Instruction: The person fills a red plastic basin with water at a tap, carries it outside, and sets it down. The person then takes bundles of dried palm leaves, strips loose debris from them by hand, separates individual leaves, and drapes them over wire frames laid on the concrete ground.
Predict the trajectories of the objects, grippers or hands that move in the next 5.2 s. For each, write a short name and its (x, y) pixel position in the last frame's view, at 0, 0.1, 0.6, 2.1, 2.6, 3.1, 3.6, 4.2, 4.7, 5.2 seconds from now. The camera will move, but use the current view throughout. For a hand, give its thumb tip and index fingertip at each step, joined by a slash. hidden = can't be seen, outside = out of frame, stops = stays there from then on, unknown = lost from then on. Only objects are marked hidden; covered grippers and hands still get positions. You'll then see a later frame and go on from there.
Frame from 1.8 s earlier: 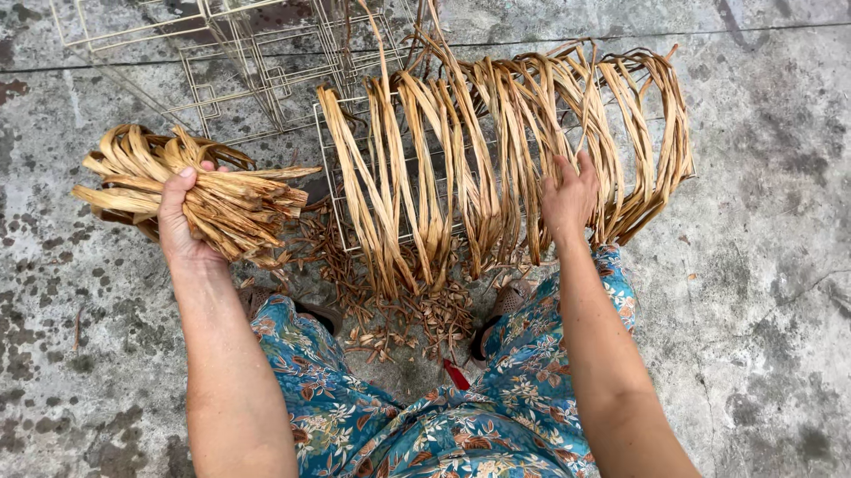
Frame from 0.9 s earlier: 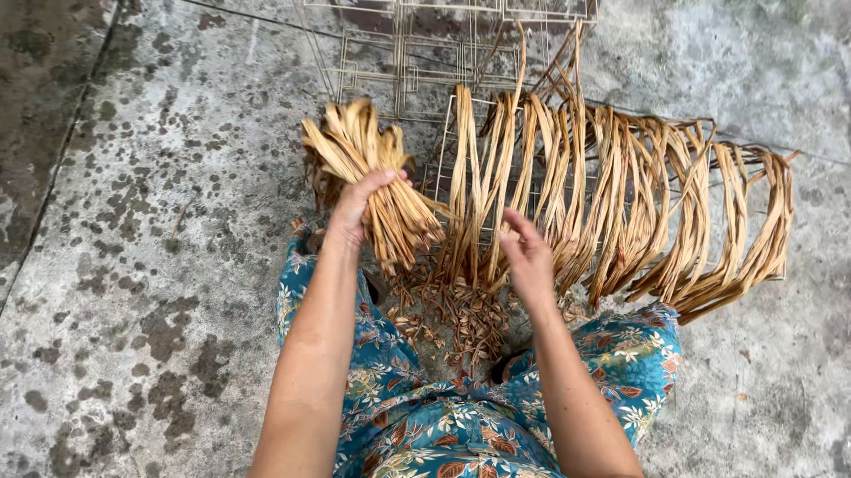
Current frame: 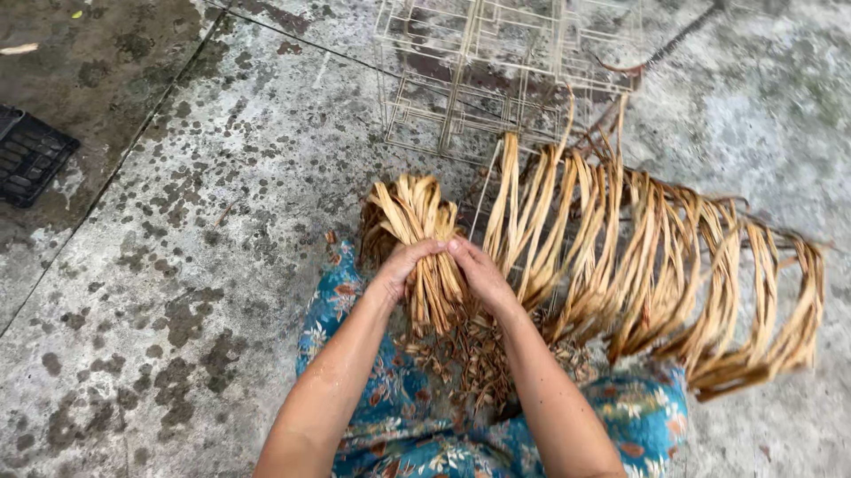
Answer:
bundle of dried palm leaves: (419, 242) (420, 236) (401, 224) outside (474, 45) (492, 45) (502, 35) outside (510, 71) (506, 76)
left hand: (439, 243)/(445, 242) (440, 241)/(444, 237) (423, 247)/(428, 251) outside (469, 72)/(460, 109) (491, 82)/(488, 106) (485, 57)/(482, 84) (540, 1)/(534, 16) (477, 94)/(465, 110) (447, 101)/(438, 112)
right hand: (451, 242)/(457, 235) (442, 240)/(453, 230) (420, 242)/(435, 232) outside (467, 69)/(465, 117) (505, 84)/(503, 95) (520, 64)/(525, 82) outside/(578, 11) (580, 130)/(575, 138) (601, 135)/(605, 128)

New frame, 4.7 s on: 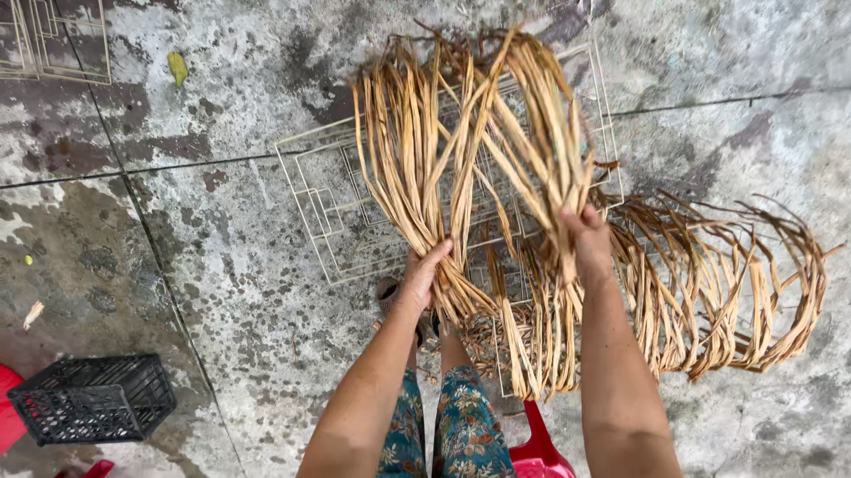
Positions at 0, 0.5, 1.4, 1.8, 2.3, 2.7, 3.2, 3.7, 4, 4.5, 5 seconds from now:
bundle of dried palm leaves: (465, 159) (463, 162) (444, 161) (447, 163) (455, 163) (446, 163) (444, 168) (445, 169) (445, 165) stops
left hand: (451, 242)/(443, 239) (424, 253)/(417, 245) (395, 261)/(379, 251) (398, 263)/(391, 249) (399, 262)/(384, 250) (385, 262)/(343, 244) (422, 290)/(427, 262) (423, 297)/(425, 275) (421, 299)/(426, 269) (418, 307)/(423, 281) (402, 294)/(398, 266)
right hand: (567, 212)/(563, 211) (591, 206)/(593, 197) (432, 214)/(439, 188) (427, 208)/(434, 176) (427, 233)/(425, 213) (487, 234)/(492, 222) (530, 226)/(540, 211) (565, 228)/(575, 227) (583, 229)/(588, 226) (456, 256)/(449, 243) (454, 239)/(448, 222)

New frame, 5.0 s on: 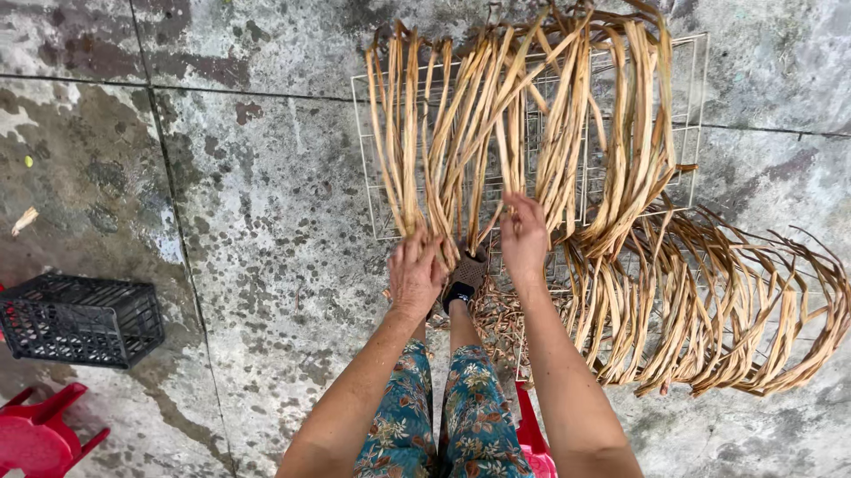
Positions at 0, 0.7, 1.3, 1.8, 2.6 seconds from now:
left hand: (438, 266)/(440, 236) (450, 287)/(449, 248) (448, 277)/(450, 244) (425, 242)/(395, 217) (426, 242)/(411, 228)
right hand: (505, 219)/(503, 200) (465, 123)/(476, 81) (508, 224)/(512, 203) (491, 224)/(503, 216) (511, 245)/(523, 226)

